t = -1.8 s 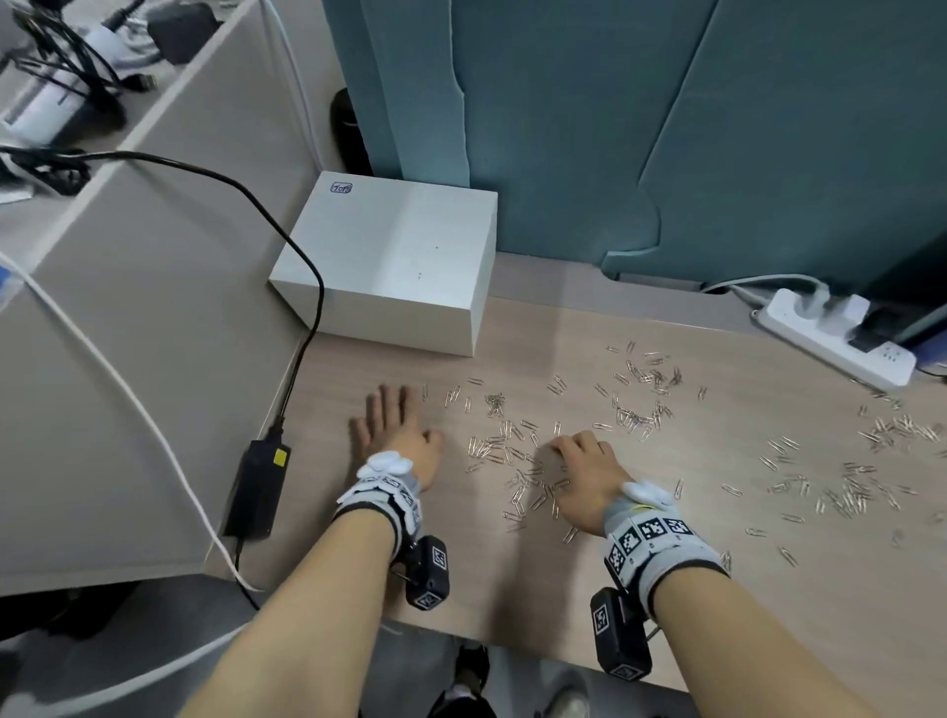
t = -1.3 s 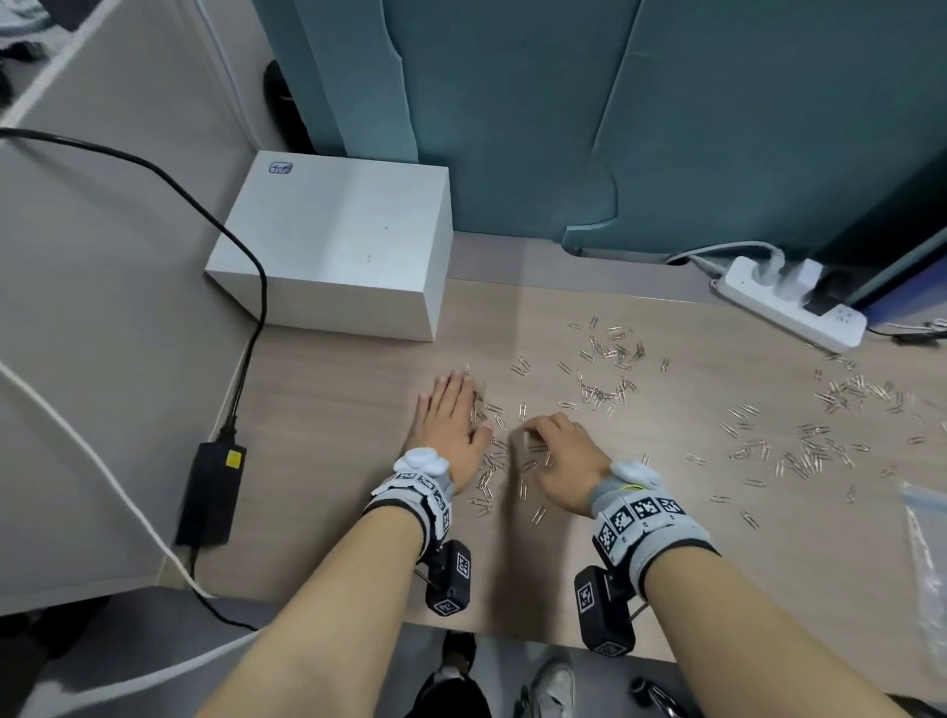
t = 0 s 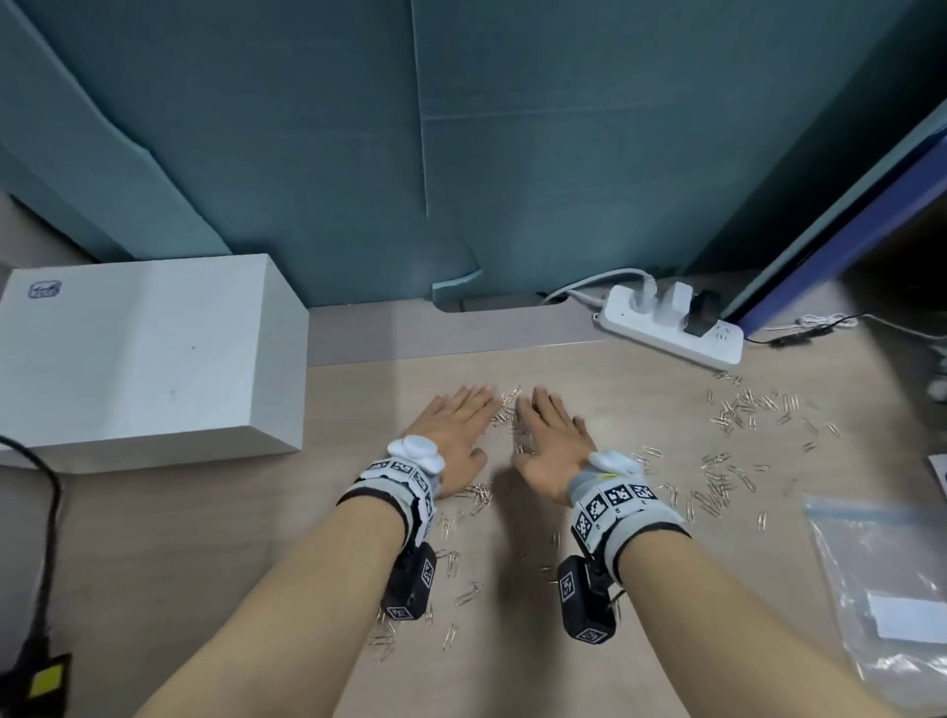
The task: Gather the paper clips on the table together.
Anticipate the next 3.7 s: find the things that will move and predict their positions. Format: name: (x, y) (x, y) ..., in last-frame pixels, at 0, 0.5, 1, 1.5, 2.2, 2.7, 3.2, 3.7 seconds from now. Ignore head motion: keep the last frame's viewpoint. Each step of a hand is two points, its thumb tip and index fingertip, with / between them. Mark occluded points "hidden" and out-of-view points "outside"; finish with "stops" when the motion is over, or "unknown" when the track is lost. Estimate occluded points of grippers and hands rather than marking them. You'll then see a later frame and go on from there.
silver paper clips: (507, 437) (497, 465) (479, 502) (420, 564) (530, 546) (522, 538) (520, 559) (562, 567)
left hand: (478, 448)/(498, 392) (481, 430)/(508, 380) (458, 494)/(492, 445) (389, 578)/(399, 510) (508, 532)/(491, 476) (501, 545)/(471, 484) (450, 626)/(384, 583) (585, 580)/(559, 510)
right hand: (520, 453)/(522, 394) (538, 453)/(536, 394) (522, 520)/(515, 451) (490, 573)/(486, 514) (606, 563)/(589, 507) (600, 574)/(587, 534) (641, 605)/(655, 571) (643, 578)/(644, 557)

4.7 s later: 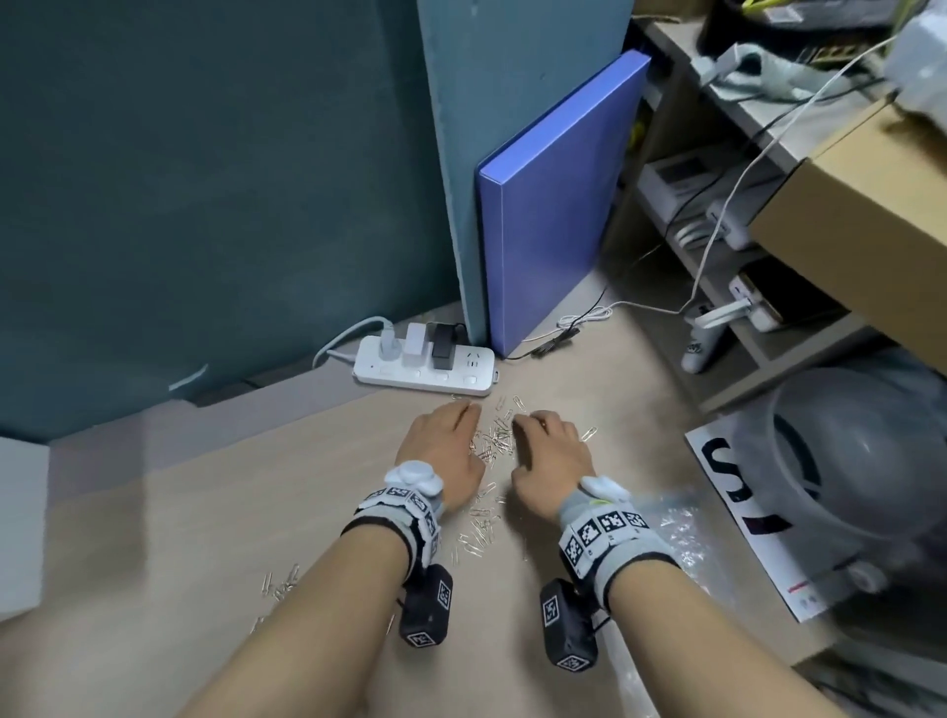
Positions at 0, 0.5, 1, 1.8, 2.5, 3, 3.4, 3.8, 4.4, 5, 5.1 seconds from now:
silver paper clips: (493, 452) (499, 472) (476, 522) (426, 599) (282, 621) (301, 645) (301, 627) (305, 632) (279, 666) (288, 655) (295, 648)
left hand: (474, 458)/(477, 411) (488, 456)/(504, 398) (452, 513)/(478, 464) (429, 524)/(445, 466) (403, 628)/(445, 567) outside/(384, 615) (350, 645)/(356, 633) (361, 681)/(359, 588) outside/(246, 663) outside/(270, 650) outside/(275, 639)
right hand: (525, 470)/(515, 417) (539, 467)/(549, 404) (498, 540)/(502, 470) (506, 584)/(504, 554) (478, 628)/(471, 585) (416, 654)/(394, 627) (458, 625)/(456, 589) (380, 656)/(375, 643) (348, 687)/(328, 674) (345, 650)/(342, 622) (349, 658)/(350, 623)

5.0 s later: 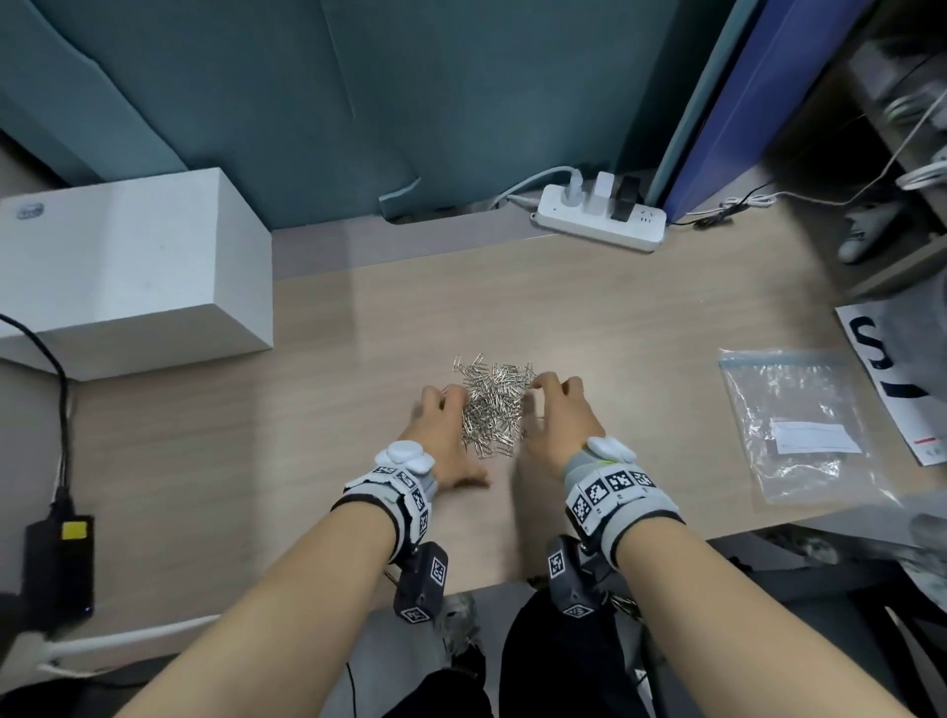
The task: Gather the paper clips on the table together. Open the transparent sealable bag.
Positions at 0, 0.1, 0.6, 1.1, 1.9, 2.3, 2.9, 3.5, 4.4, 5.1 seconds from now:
silver paper clips: (491, 404) (495, 402) (491, 400) (486, 396) (479, 390) stops
transparent sealable bag: (800, 426) (800, 426) (800, 426) (803, 422) (717, 382) (685, 354) (666, 347) (662, 353) (644, 360) (624, 348)
left hand: (493, 482)/(466, 407) (491, 478)/(468, 402) (456, 382)/(468, 354) (540, 360)/(564, 350) (634, 367)/(635, 368) (633, 364)/(643, 362) (630, 369)/(630, 352) (642, 374)/(641, 371) (600, 374)/(631, 364) (628, 399)/(608, 348)
right hand: (532, 414)/(531, 393) (534, 421)/(536, 396) (531, 418)/(519, 372) (693, 384)/(712, 349) (664, 367)/(670, 374) (633, 357)/(647, 364) (632, 354)/(649, 360) (645, 359)/(662, 363) (686, 374)/(689, 361) (674, 360)/(672, 379)

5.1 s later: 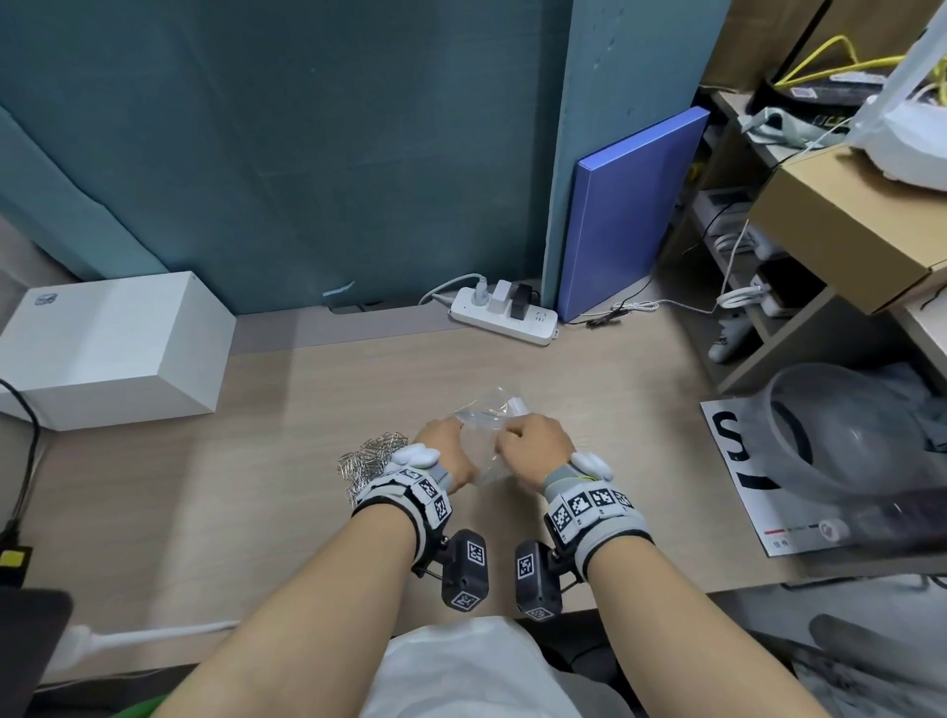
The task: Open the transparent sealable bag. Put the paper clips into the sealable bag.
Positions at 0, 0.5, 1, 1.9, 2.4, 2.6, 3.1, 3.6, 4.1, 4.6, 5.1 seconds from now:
silver paper clips: (370, 460) (370, 460) (370, 460) (403, 477) (402, 469) (401, 467) (408, 477) (404, 463) (400, 467) (421, 442) (409, 457)
transparent sealable bag: (491, 429) (488, 452) (481, 453) (474, 437) (461, 443) (457, 446) stops
left hand: (480, 474)/(473, 429) (472, 450)/(469, 440) (453, 471)/(456, 443) (413, 423)/(401, 404) (393, 479)/(385, 460) (374, 475)/(382, 470) (429, 428)/(429, 427) (404, 479)/(385, 444) (376, 478)/(385, 464) (434, 437)/(431, 433) (416, 454)/(402, 433)
right hand: (509, 442)/(504, 459) (507, 455)/(487, 444) (506, 453)/(499, 439) (504, 426)/(494, 417) (482, 436)/(483, 424) (479, 439)/(479, 428) (481, 445)/(477, 432) (482, 449)/(482, 435) stops

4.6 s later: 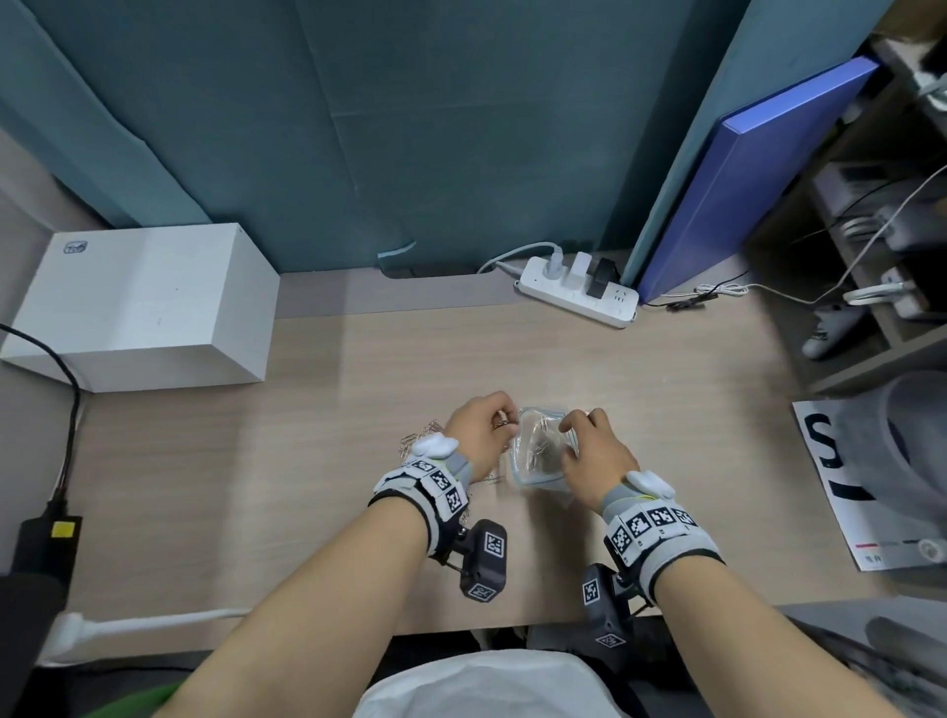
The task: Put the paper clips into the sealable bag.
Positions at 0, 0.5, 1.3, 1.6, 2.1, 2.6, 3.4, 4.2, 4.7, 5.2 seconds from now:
silver paper clips: (500, 432) (481, 445) (474, 455) (537, 436) (476, 474) (466, 458) (528, 441) (466, 458) (474, 457) (550, 451)
left hand: (516, 428)/(514, 424) (492, 443)/(475, 419) (481, 445)/(478, 444) (529, 425)/(526, 420) (494, 435)/(497, 433) (473, 513)/(470, 437) (520, 431)/(516, 427) (454, 489)/(450, 441) (452, 450)/(456, 454) (539, 445)/(547, 431)

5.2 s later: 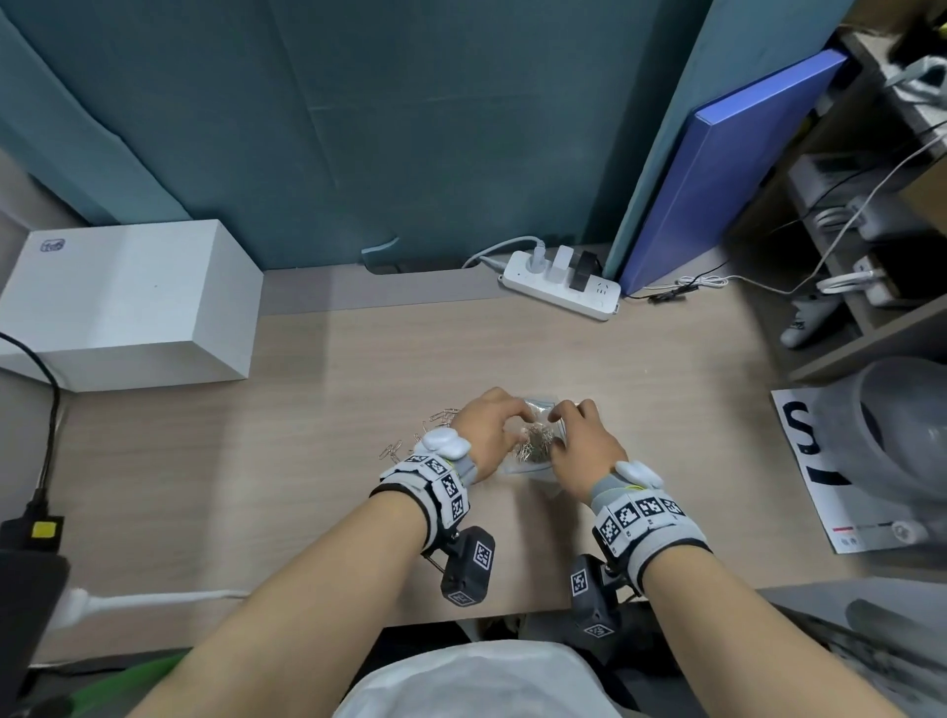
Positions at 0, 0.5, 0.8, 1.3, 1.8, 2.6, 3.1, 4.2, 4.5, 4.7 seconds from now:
silver paper clips: (533, 441) (449, 450) (457, 448) (454, 447) (469, 443) (544, 433) (480, 436) (554, 431) stops
transparent sealable bag: (534, 441) (532, 435) (533, 436) (534, 435) (534, 433) (545, 433) (548, 429) (552, 430) stops
left hand: (522, 436)/(530, 422) (412, 502)/(409, 451) (448, 479)/(429, 444) (453, 483)/(424, 440) (457, 454)/(449, 439) (539, 413)/(545, 413) (492, 479)/(473, 416) (547, 422)/(552, 414) (493, 428)/(501, 413) (508, 444)/(512, 429)
right hand: (560, 442)/(553, 421) (564, 435)/(556, 416) (565, 437)/(558, 418) (564, 436)/(559, 418) (567, 433)/(561, 416) (566, 433)/(561, 413) (582, 431)/(576, 414) (577, 430)/(572, 411) (590, 431)/(583, 414) (591, 434)/(585, 416)

